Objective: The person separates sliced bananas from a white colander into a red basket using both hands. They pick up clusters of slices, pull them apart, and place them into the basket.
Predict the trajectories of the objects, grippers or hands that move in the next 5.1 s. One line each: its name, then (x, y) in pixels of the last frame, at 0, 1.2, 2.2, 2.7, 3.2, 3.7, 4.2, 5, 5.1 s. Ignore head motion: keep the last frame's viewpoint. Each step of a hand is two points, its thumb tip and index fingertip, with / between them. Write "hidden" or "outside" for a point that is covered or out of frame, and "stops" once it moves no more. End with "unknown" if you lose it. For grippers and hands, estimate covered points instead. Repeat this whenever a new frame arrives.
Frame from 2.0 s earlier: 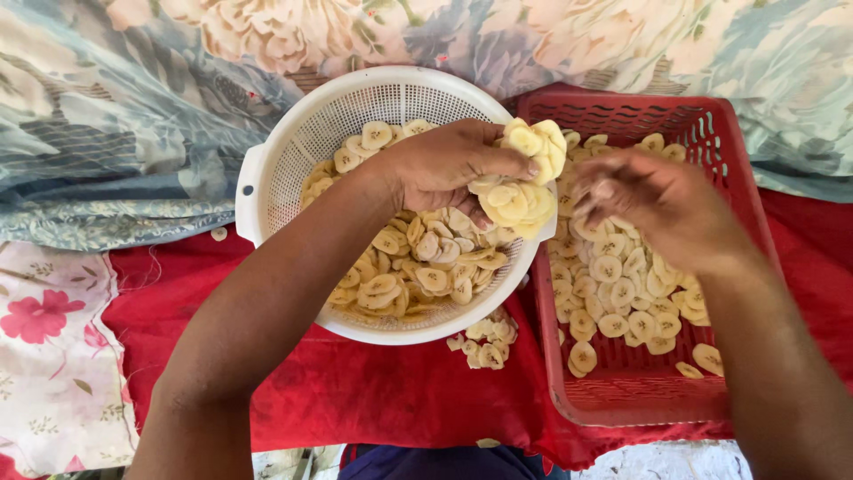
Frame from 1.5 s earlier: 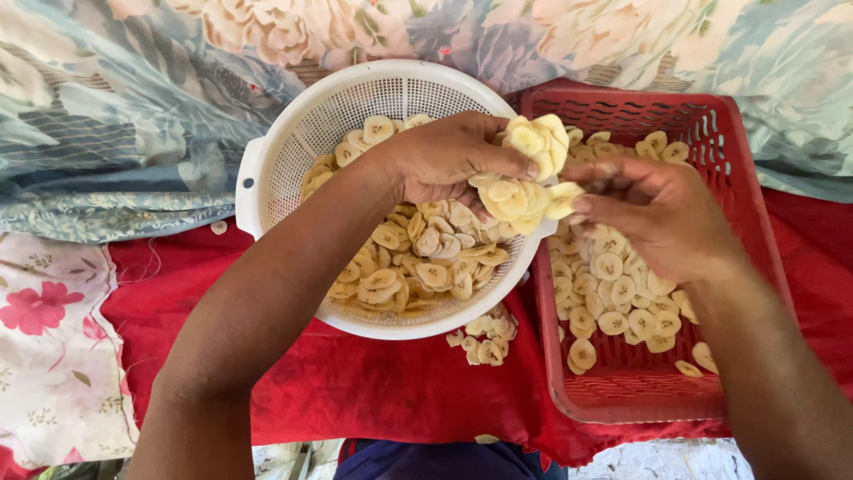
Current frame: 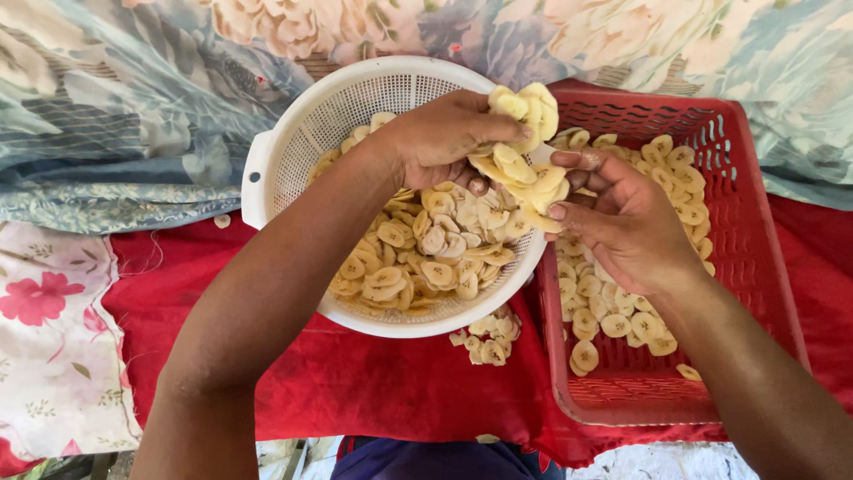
bunch of banana slices: (522, 155) (541, 160) (545, 175) (542, 175) (544, 177) (549, 172) stops
banana slice: hidden hidden hidden hidden (559, 193) (610, 160) hidden hidden hidden
banana slice: hidden hidden hidden hidden hidden hidden hidden (647, 218) (669, 251)
left hand: (530, 131)/(529, 140) (548, 149)/(565, 174) (540, 154)/(551, 170) (543, 160)/(558, 174) (547, 155)/(564, 169) (546, 147)/(559, 165) stops
right hand: (560, 213)/(554, 166) (525, 208)/(563, 173) (694, 206)/(694, 198) (557, 223)/(561, 188) (576, 199)/(566, 186) (638, 165)/(636, 159) (699, 185)/(693, 164) (655, 220)/(661, 209) (678, 228)/(676, 218)

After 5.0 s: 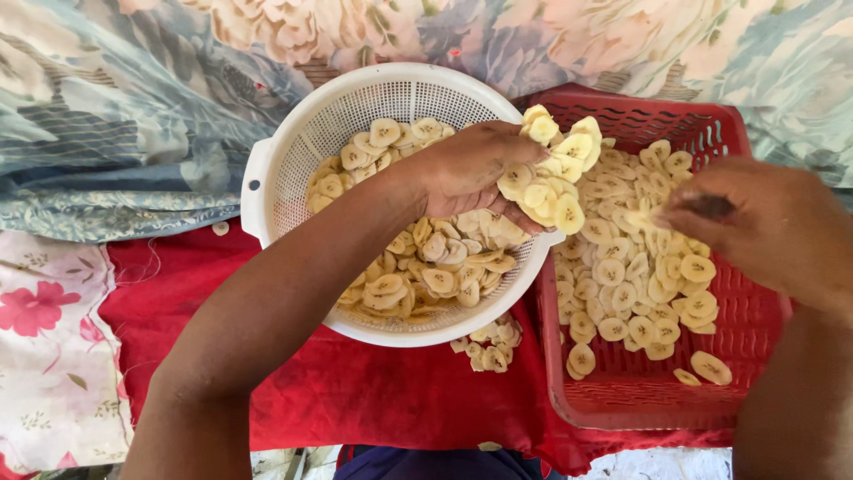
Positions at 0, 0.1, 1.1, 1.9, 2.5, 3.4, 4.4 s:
bunch of banana slices: (554, 171) (553, 172) (548, 173) (544, 171) (540, 170) (551, 150) (558, 155)
banana slice: (645, 220) (667, 252) hidden hidden hidden hidden hidden
left hand: (544, 146)/(559, 164) (545, 147)/(561, 164) (540, 155)/(552, 167) (535, 93)/(572, 155) (546, 107)/(568, 157) (558, 140)/(567, 131) (561, 144)/(567, 131)
right hand: (653, 222)/(659, 211) (675, 229)/(674, 219) (648, 237)/(665, 231) (597, 173)/(598, 151) (569, 212)/(555, 196) (598, 191)/(596, 171) (568, 215)/(587, 171)

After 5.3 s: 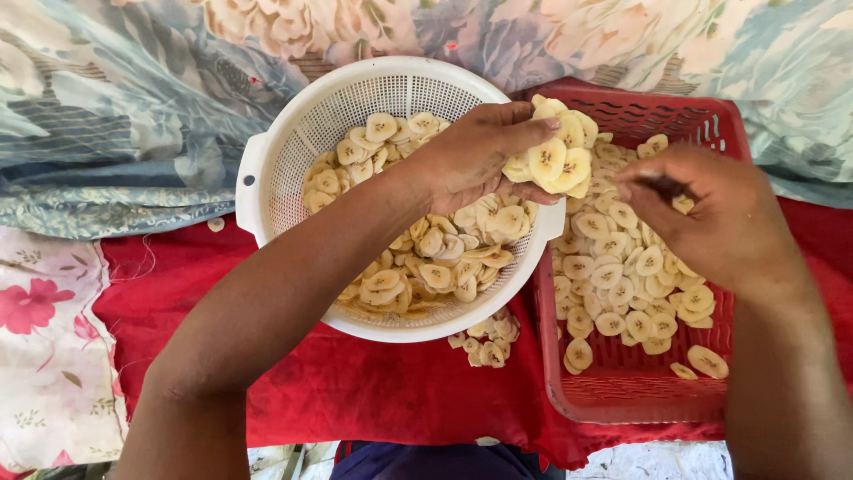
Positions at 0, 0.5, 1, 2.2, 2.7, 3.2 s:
banana slice: hidden hidden hidden (570, 182) (591, 229) hidden
left hand: (552, 123)/(560, 122) (554, 131)/(552, 118) (541, 116)/(558, 121) (555, 172)/(575, 145) (546, 131)/(566, 129) (547, 119)/(575, 146)
right hand: (619, 200)/(620, 183) (555, 181)/(570, 164) (642, 200)/(639, 200) (599, 190)/(585, 169) (601, 218)/(599, 212) (565, 208)/(578, 171)

